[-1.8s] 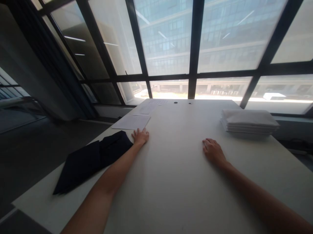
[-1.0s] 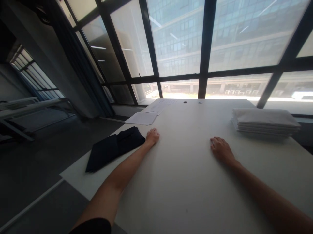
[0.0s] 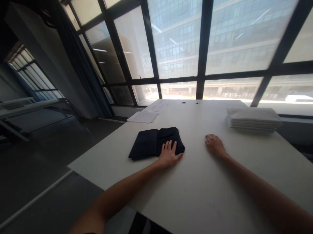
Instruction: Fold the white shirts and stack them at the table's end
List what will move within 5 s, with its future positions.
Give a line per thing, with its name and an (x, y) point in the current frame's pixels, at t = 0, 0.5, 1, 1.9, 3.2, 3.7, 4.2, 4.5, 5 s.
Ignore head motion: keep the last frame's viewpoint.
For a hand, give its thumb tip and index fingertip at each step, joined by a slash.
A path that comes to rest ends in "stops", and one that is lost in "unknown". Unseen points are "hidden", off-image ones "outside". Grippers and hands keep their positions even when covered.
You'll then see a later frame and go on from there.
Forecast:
dark navy shirt: (156, 143) (187, 141) (191, 143) (185, 140) (179, 140) (180, 141) (176, 141) (178, 140) (176, 145)
left hand: (182, 154)/(175, 142) (211, 154)/(209, 146) (190, 139)/(186, 132) (155, 129)/(152, 120) (139, 137)/(138, 130) (145, 128)/(142, 125) (134, 142)/(132, 134) (146, 138)/(149, 130) (141, 140)/(144, 138)
right hand: (207, 139)/(206, 137) (211, 144)/(208, 139) (199, 149)/(198, 142) (215, 146)/(209, 140) (202, 147)/(201, 140) (202, 147)/(202, 140) (203, 147)/(201, 140) (199, 149)/(196, 141) (214, 142)/(203, 136)

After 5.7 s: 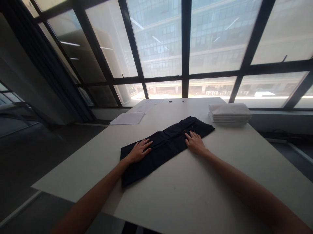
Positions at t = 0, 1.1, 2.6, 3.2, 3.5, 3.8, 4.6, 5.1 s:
dark navy shirt: (166, 144) (177, 137) (176, 145) (177, 148) (178, 148) (177, 147) (177, 151) (176, 159)
left hand: (151, 149)/(153, 143) (170, 136)/(170, 132) (165, 154)/(167, 146) (165, 157)/(168, 148) (167, 156)/(170, 149) (181, 157)/(185, 148) (186, 156)/(189, 147) (167, 146)/(169, 139)
right hand: (187, 139)/(186, 133) (205, 136)/(203, 134) (205, 154)/(201, 145) (229, 176)/(219, 176) (220, 168)/(210, 167) (203, 187)/(193, 181) (198, 153)/(198, 143) (208, 142)/(204, 137)

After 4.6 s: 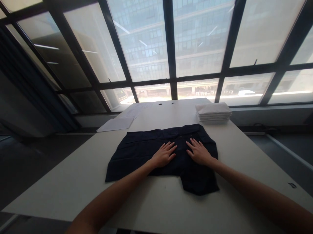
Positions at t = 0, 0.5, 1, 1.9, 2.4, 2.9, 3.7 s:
dark navy shirt: (167, 153) (166, 160) (164, 162) (166, 157) stops
left hand: (175, 156)/(178, 147) (157, 148)/(159, 141) (129, 149)/(136, 143) (147, 128)/(148, 124) (166, 134)/(165, 130) (166, 134)/(165, 130) unknown
right hand: (187, 152)/(187, 143) (195, 140)/(191, 137) (193, 135)/(193, 137) (183, 124)/(181, 121) (180, 130)/(178, 126) (177, 125)/(177, 123) (195, 136)/(191, 129)

